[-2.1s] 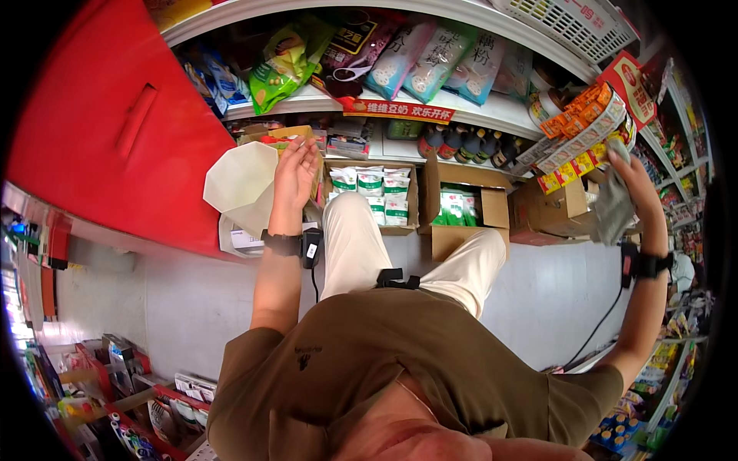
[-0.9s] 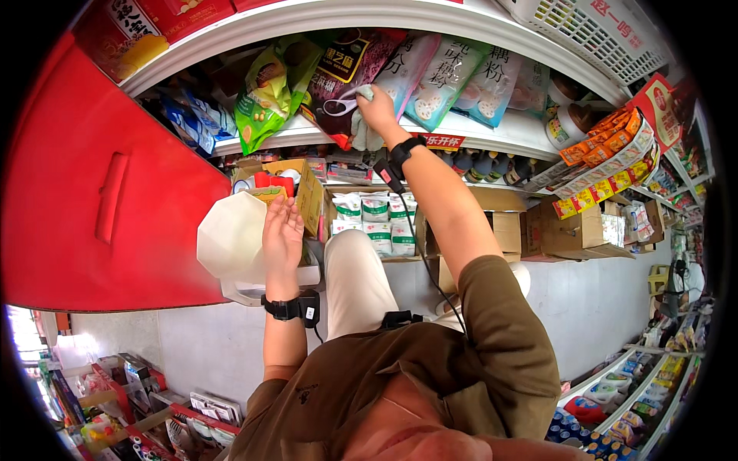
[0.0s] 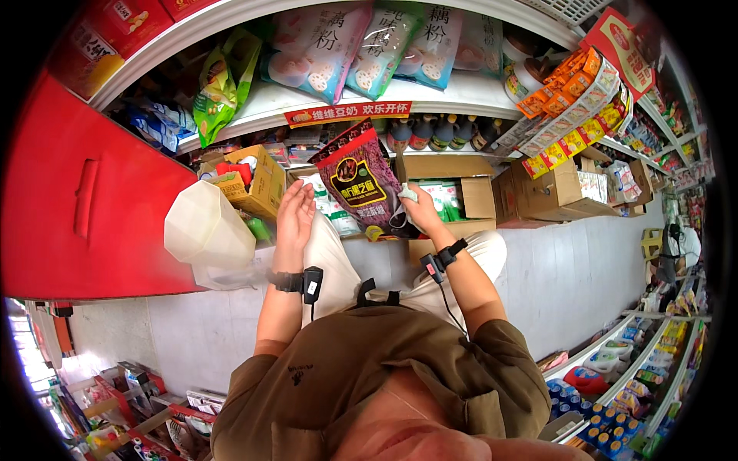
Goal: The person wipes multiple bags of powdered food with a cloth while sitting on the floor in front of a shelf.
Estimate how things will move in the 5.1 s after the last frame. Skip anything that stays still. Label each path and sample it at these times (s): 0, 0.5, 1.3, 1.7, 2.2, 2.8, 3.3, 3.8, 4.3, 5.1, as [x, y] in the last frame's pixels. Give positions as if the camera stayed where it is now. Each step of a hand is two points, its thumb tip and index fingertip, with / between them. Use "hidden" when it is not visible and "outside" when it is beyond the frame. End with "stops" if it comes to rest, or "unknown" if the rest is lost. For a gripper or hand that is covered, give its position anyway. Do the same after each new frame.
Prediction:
gray-green cleaning cloth: [407, 196] [407, 209] [337, 122] [382, 140] [480, 236] [510, 254] [633, 208] [437, 90] [389, 100] [481, 185]
pink and blue lotus root powder bag: [315, 50] [315, 50] [315, 51] [340, 73] [437, 159] [443, 191] stops
green lotus root powder bag: [383, 48] [383, 48] [383, 48] [383, 48] [383, 48] [383, 48] [383, 48] [383, 48] [381, 22] [445, 150]
left hand: [300, 193]/[300, 182] [309, 195]/[309, 184] [270, 201]/[270, 193] [289, 182]/[301, 175] [385, 212]/[384, 208] [364, 162]/[363, 152] [328, 178]/[331, 168] [291, 183]/[291, 173] [303, 176]/[306, 169] [371, 200]/[370, 190]
right hand: [400, 199]/[402, 193] [403, 189]/[406, 184] [331, 108]/[339, 97] [388, 118]/[391, 108] [485, 230]/[486, 218] [520, 244]/[517, 229] [638, 156]/[632, 144] [442, 58]/[454, 59] [379, 69]/[385, 67] [477, 180]/[470, 176]

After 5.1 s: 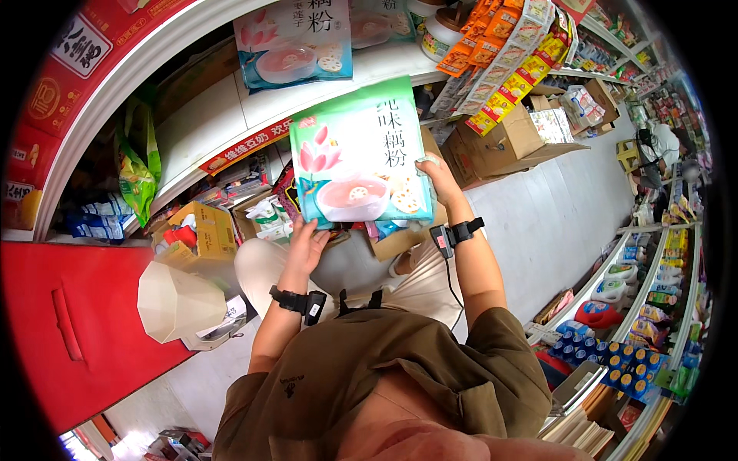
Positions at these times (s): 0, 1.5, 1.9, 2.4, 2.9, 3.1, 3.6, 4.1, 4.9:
gray-green cleaning cloth: [424, 167] [368, 118] [347, 105] [337, 127] [425, 224] [417, 237] [405, 220] [402, 216] [400, 213]
green lotus root powder bag: [361, 156] [335, 138] stops
pink and blue lotus root powder bag: [294, 44] [294, 44] [294, 37] [288, 50] [364, 151] [371, 182] [371, 177] [387, 161] [390, 150]
left hand: [314, 221]/[310, 209] [307, 222]/[301, 211] [282, 228]/[281, 216] [286, 218]/[288, 206] [304, 207]/[307, 196] [326, 223]/[322, 209] [295, 150]/[283, 136] [316, 66]/[312, 63] [324, 53]/[320, 56]
right hand: [417, 163]/[409, 160] [364, 95]/[368, 88] [342, 76]/[351, 70] [331, 91]/[335, 88] [418, 191]/[417, 192] [410, 207]/[414, 203] [392, 215]/[408, 196] [390, 226]/[404, 205] [391, 221]/[405, 200]

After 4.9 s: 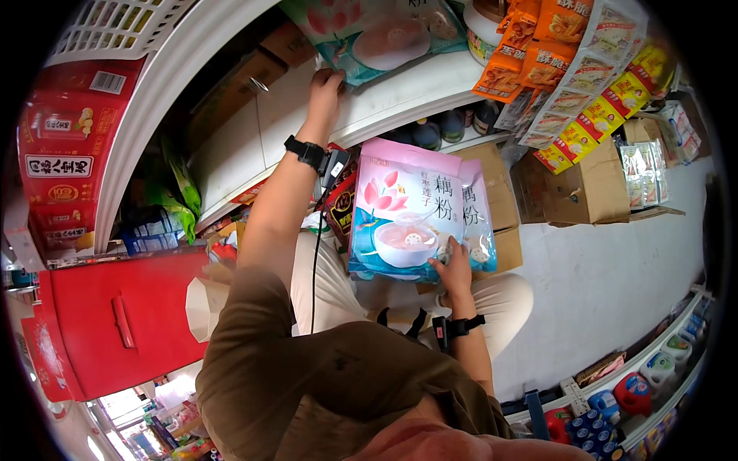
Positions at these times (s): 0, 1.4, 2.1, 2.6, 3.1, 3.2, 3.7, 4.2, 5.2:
gray-green cleaning cloth: [444, 254] [452, 262] [445, 274] [425, 264] [430, 254] [431, 252] [430, 260] [413, 259] [369, 256]
pink and blue lotus root powder bag: [406, 211] [458, 202] stops
green lotus root powder bag: [378, 35] [384, 216] [386, 238] [409, 236] [410, 231] [410, 229] [413, 234] [421, 232] [395, 239]
left hand: [341, 70]/[340, 72] [348, 245]/[350, 234] [363, 261]/[367, 249] [382, 276]/[387, 265] [362, 274]/[363, 261] [351, 265]/[353, 251] [372, 248]/[371, 245] [378, 253]/[375, 252] [357, 258]/[354, 257]
right hand: [431, 262]/[453, 238] [461, 239]/[468, 228] [464, 259]/[469, 233] [399, 272]/[404, 245] unknown

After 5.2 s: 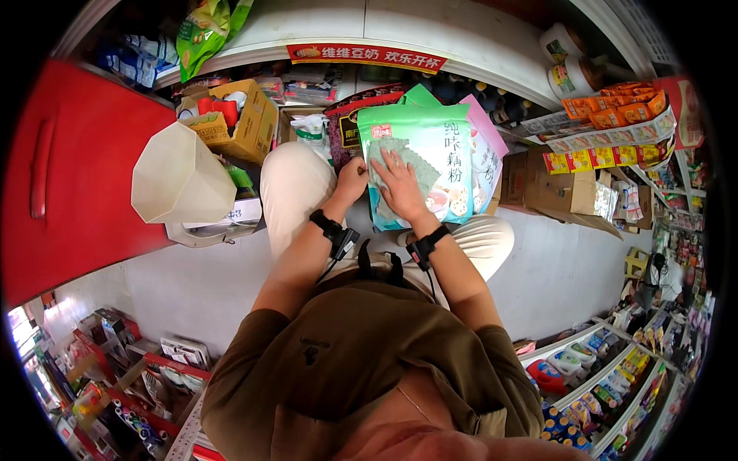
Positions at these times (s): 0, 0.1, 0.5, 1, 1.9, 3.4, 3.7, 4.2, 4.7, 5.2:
gray-green cleaning cloth: [402, 168] [407, 160] [428, 158] [420, 146] [449, 149] [439, 152] [393, 146] [446, 148] [465, 158] [479, 144]
left hand: [368, 170]/[365, 168] [370, 171]/[365, 171] [371, 171]/[365, 171] [370, 172]/[365, 173] [371, 171]/[366, 173] [367, 171]/[363, 172] [363, 173]/[360, 173] [368, 170]/[363, 169] [366, 144]/[361, 129] [377, 118]/[375, 115]
right hand: [382, 188]/[373, 160] [384, 177]/[379, 150] [403, 160]/[414, 137] [394, 138]/[397, 121] [427, 138]/[437, 123] [411, 140]/[419, 123] [369, 143]/[372, 129] [437, 133]/[448, 124] [475, 134]/[487, 131] [494, 132]/[500, 128]

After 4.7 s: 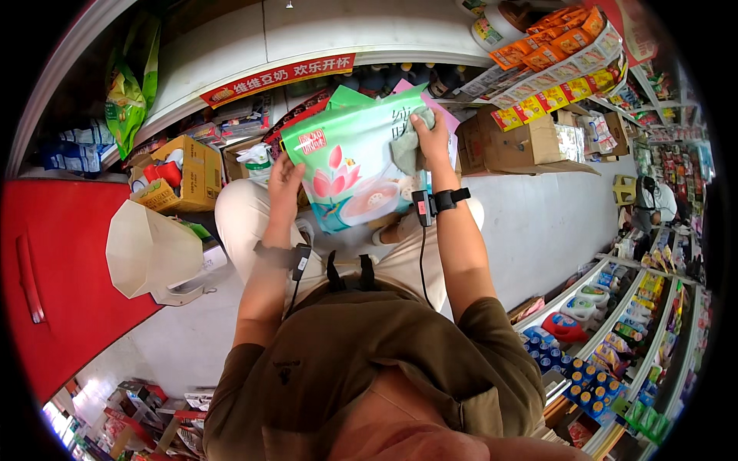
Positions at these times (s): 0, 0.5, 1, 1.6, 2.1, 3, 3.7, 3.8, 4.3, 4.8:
gray-green cleaning cloth: [409, 144] [417, 126] [435, 112] [343, 171] [478, 119] [460, 136] [352, 206] [360, 217] [424, 314] [457, 311]
green lotus root powder bag: [357, 161] [361, 157] [364, 155] [377, 184] [369, 168] [363, 160] [370, 140] [359, 147] [355, 152] [351, 157]
left hand: [302, 164]/[295, 150] [299, 138]/[298, 135] [294, 137]/[306, 135] [314, 163]/[316, 159] [300, 158]/[307, 159] [286, 158]/[297, 154] [284, 154]/[294, 146] stops
right hand: [411, 117]/[424, 109] [428, 110]/[435, 103] [435, 126]/[434, 106] [341, 163]/[337, 139] [479, 121]/[488, 108] [467, 126]/[469, 115] [368, 207]/[361, 195] [362, 289]/[366, 282] [428, 397]/[440, 378] [463, 363]/[480, 357]

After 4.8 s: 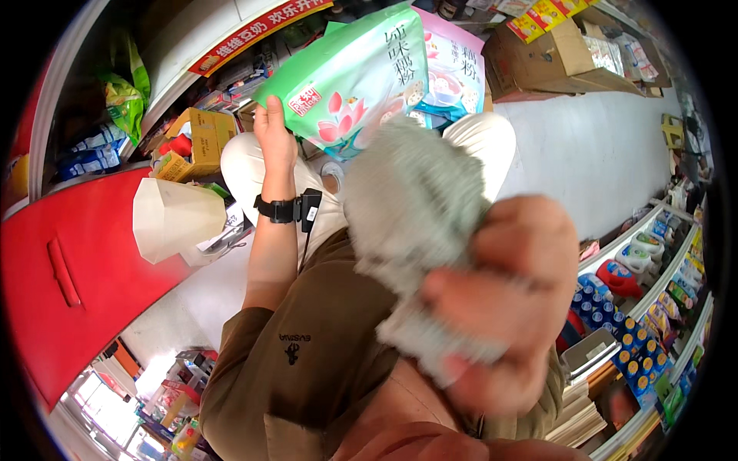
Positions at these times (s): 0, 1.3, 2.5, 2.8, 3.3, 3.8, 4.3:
gray-green cleaning cloth: [415, 225] [409, 35] [353, 85] [366, 106] [357, 83] [354, 80] [337, 86]
green lotus root powder bag: [349, 81] [358, 78] [373, 78] [387, 121] [386, 96] [385, 94] [396, 94]
left hand: [273, 92]/[285, 82] [292, 88]/[296, 76] [304, 92]/[309, 86] [318, 105]/[291, 65] [297, 85]/[294, 81] stops
right hand: [433, 316]/[447, 309] [413, 49]/[423, 17] [369, 124]/[351, 97] [399, 103]/[373, 86] [370, 106]/[360, 83] [369, 116]/[362, 84] [349, 116]/[330, 82]

